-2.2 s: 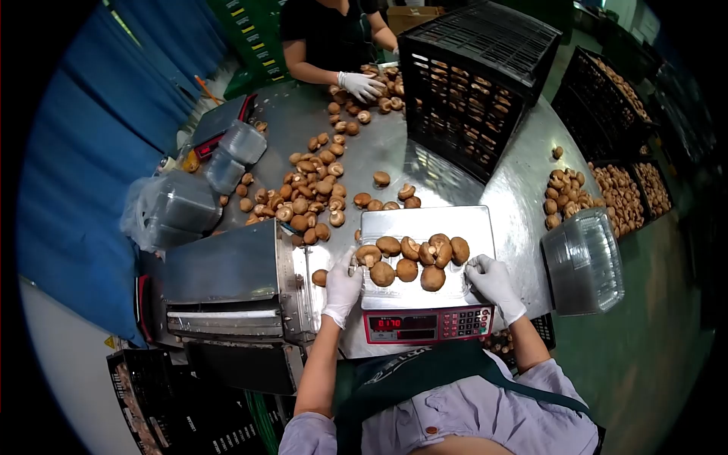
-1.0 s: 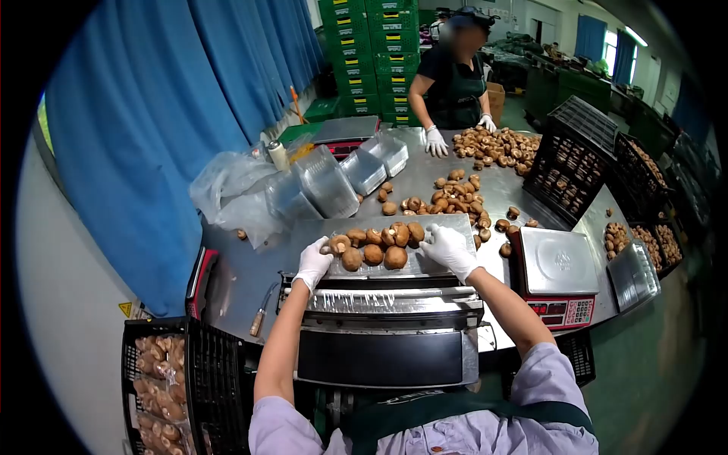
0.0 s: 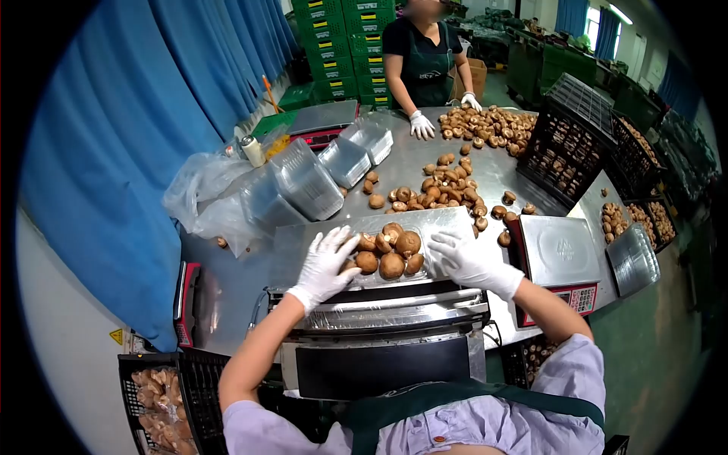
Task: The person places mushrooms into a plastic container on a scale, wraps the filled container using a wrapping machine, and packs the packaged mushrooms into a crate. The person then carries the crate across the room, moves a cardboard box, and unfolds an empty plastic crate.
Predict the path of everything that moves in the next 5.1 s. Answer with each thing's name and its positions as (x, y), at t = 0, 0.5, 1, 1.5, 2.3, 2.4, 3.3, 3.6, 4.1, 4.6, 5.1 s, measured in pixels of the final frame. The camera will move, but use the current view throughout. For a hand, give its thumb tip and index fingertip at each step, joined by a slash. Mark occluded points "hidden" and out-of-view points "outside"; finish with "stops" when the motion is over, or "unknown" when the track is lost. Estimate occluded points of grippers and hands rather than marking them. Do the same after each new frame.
clear plastic container of mushrooms: (383, 253) (370, 256) (370, 256) (371, 255) (381, 286) (389, 344) (414, 384) (422, 407) (405, 437) (437, 426) outside
sheet of clear cling film: hidden (377, 305) (365, 260) (373, 252) (382, 279) (390, 339) (415, 378) (423, 398) (406, 427) (434, 421) outside
left hand: (358, 271)/(356, 236) (311, 315)/(314, 309) (217, 236)/(224, 227) (322, 239)/(319, 229) (313, 284)/(316, 299) (321, 344)/(326, 352) (380, 409)/(380, 401) (394, 411)/(396, 404) (399, 418)/(404, 411) (404, 450)/(398, 441) unknown
right hand: (441, 260)/(432, 244) (459, 297)/(448, 289) (535, 220)/(524, 223) (429, 237)/(430, 239) (453, 270)/(452, 280) (459, 330)/(461, 333) (456, 362)/(448, 372) (433, 376)/(422, 389) (437, 419)/(401, 441) (426, 397)/(421, 398) (421, 418)/(417, 422)

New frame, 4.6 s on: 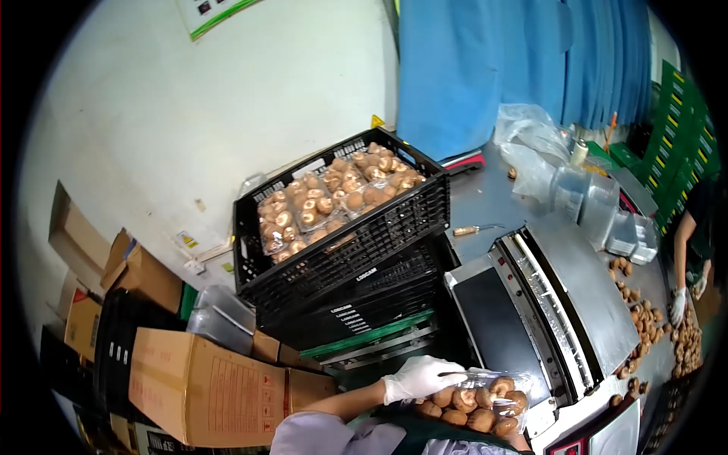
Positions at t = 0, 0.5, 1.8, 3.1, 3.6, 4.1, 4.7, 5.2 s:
clear plastic container of mushrooms: (472, 404) (297, 237) (293, 239) (320, 270) outside hidden hidden hidden
sheet of clear cling film: (472, 402) (297, 237) (293, 239) (320, 270) outside hidden hidden hidden
black crate of packaged mushrooms: (339, 214) (339, 214) (346, 225) (319, 241) (311, 354) (513, 427) outside outside
left hand: (459, 379)/(460, 373) (254, 229)/(257, 228) (274, 208)/(268, 195) (223, 261)/(229, 266) unknown
right hand: (486, 390)/(477, 388) (474, 388)/(465, 389) (414, 146)/(418, 137) (378, 133)/(373, 140) (384, 115)/(389, 132) outside/(618, 21) unknown

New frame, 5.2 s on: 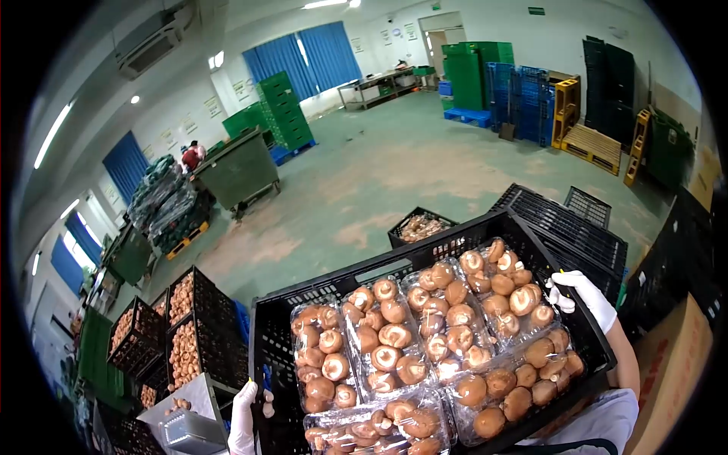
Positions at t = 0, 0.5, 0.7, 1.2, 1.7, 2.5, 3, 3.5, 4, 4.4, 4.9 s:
clear plastic container of mushrooms: (375, 430) (349, 328) (345, 296) (347, 247) (379, 241) (410, 245) (415, 246) stops
sheet of clear cling film: (375, 430) (351, 332) (347, 300) (348, 253) (379, 246) (409, 249) (414, 250) stops
black crate of packaged mushrooms: (423, 347) (393, 268) (390, 248) (386, 215) (413, 236) (437, 249) (441, 246) (441, 245) (448, 242) (446, 248) (446, 248)
left hand: (251, 382)/(263, 385) (266, 283)/(275, 290) (273, 264)/(281, 270) (291, 219)/(296, 227) (350, 217)/(348, 220) (401, 220)/(398, 225) (400, 224)/(395, 227) (399, 226)/(394, 224) (403, 229)/(401, 222) (379, 277)/(376, 278) (417, 259)/(415, 263)
right hand: (560, 275)/(554, 286) (511, 208)/(507, 219) (499, 199)/(495, 209) (469, 179)/(467, 187) (479, 231)/(478, 235) (480, 267)/(479, 269) (485, 257)/(483, 265) (479, 269)/(483, 274) (481, 271)/(484, 275) (402, 357)/(399, 358) (391, 354)/(389, 354)

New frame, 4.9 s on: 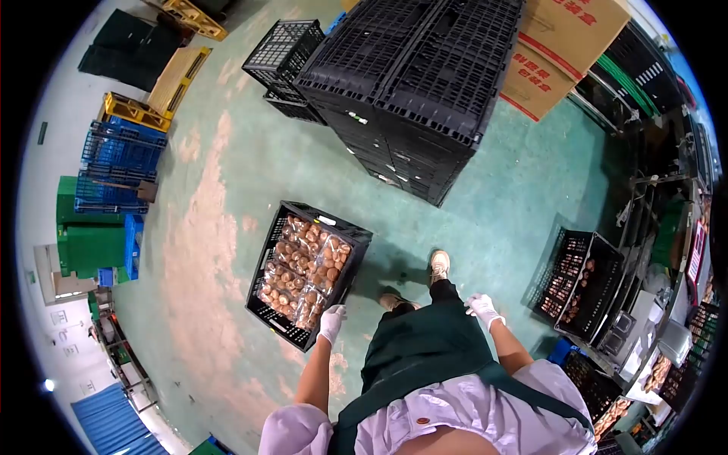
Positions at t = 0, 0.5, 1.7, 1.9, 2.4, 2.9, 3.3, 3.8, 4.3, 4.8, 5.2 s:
large cardboard box with clear tape: (569, 28) (569, 28) (569, 28) (569, 28) (569, 28) (569, 28) (569, 28) (569, 28) (569, 28) outside outside
left hand: (343, 307)/(345, 308) (357, 339)/(359, 340) (351, 344)/(353, 347) (350, 353)/(351, 354) (352, 306)/(354, 307) (379, 264)/(381, 267) (453, 232)/(452, 232) (567, 124)/(562, 124) outside outside outside
right hand: (468, 299)/(466, 301) (513, 285)/(509, 286) (506, 274)/(504, 276) (505, 279)/(501, 281) (513, 302)/(509, 304) (508, 290)/(503, 289) (521, 297)/(515, 297) (591, 238)/(586, 239) (612, 134)/(607, 136) (619, 64)/(615, 66) (593, 44)/(590, 50)

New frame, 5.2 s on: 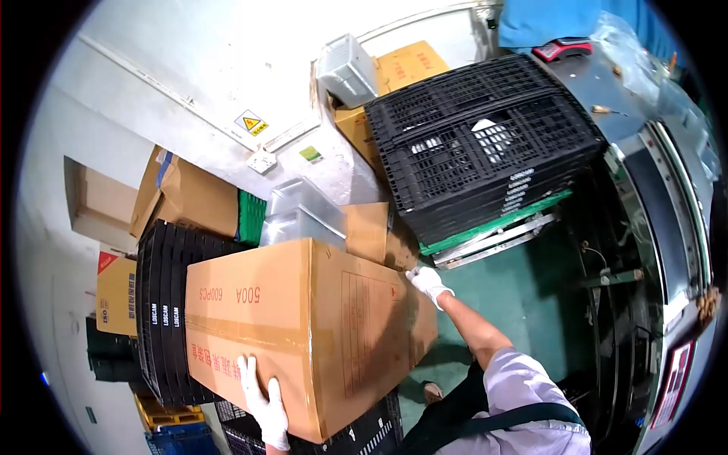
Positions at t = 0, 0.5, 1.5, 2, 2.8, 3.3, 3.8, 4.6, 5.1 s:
large cardboard box with clear tape: (301, 336) (303, 350) (300, 339) (308, 370) (315, 322) (307, 341) (304, 347) (302, 339) (318, 321)
large cardboard box with red tape: (423, 324) (423, 324) (423, 318) (432, 343) (420, 327) stops
left hand: (273, 381)/(251, 361) (252, 382)/(242, 371) (259, 399)/(246, 385) outside/(264, 444) (287, 415)/(273, 396) (306, 449)/(296, 438) (286, 448)/(289, 439) (296, 452)/(295, 442) outside
right hand: (405, 274)/(411, 277) (392, 261)/(391, 274) (399, 272)/(401, 276) (432, 316)/(425, 312) (517, 381)/(512, 382) (527, 362)/(523, 364) (522, 361)/(516, 364) (465, 326)/(469, 330) (433, 287)/(429, 286)

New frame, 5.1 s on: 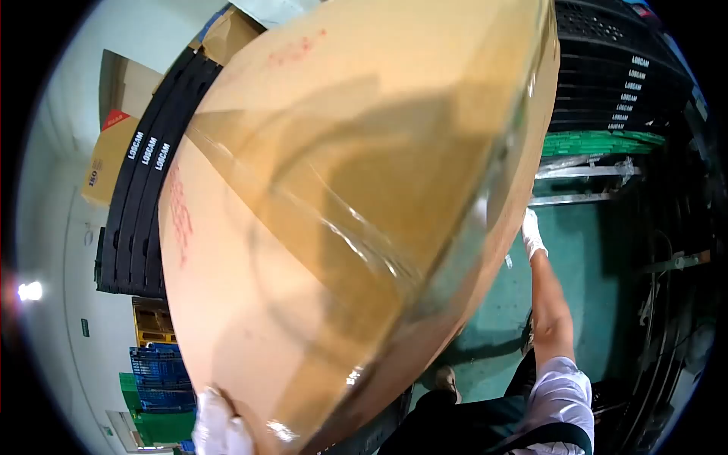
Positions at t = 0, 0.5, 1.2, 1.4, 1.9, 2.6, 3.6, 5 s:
large cardboard box with clear tape: (358, 216) (333, 263) (308, 282) (312, 274) (310, 250) (298, 239) (290, 250) (209, 187)
left hand: (273, 443)/(252, 443) outside (171, 421)/(169, 391) (169, 411)/(173, 387) (145, 394)/(162, 370) (145, 361)/(161, 347) (163, 401)/(169, 356) (566, 171)/(553, 153)
right hand: (519, 202)/(511, 202) (519, 280)/(511, 277) (507, 381)/(511, 383) (544, 391)/(541, 394) (549, 388)/(542, 392) (501, 359)/(494, 366) (533, 392)/(523, 393) (566, 376)/(560, 380)

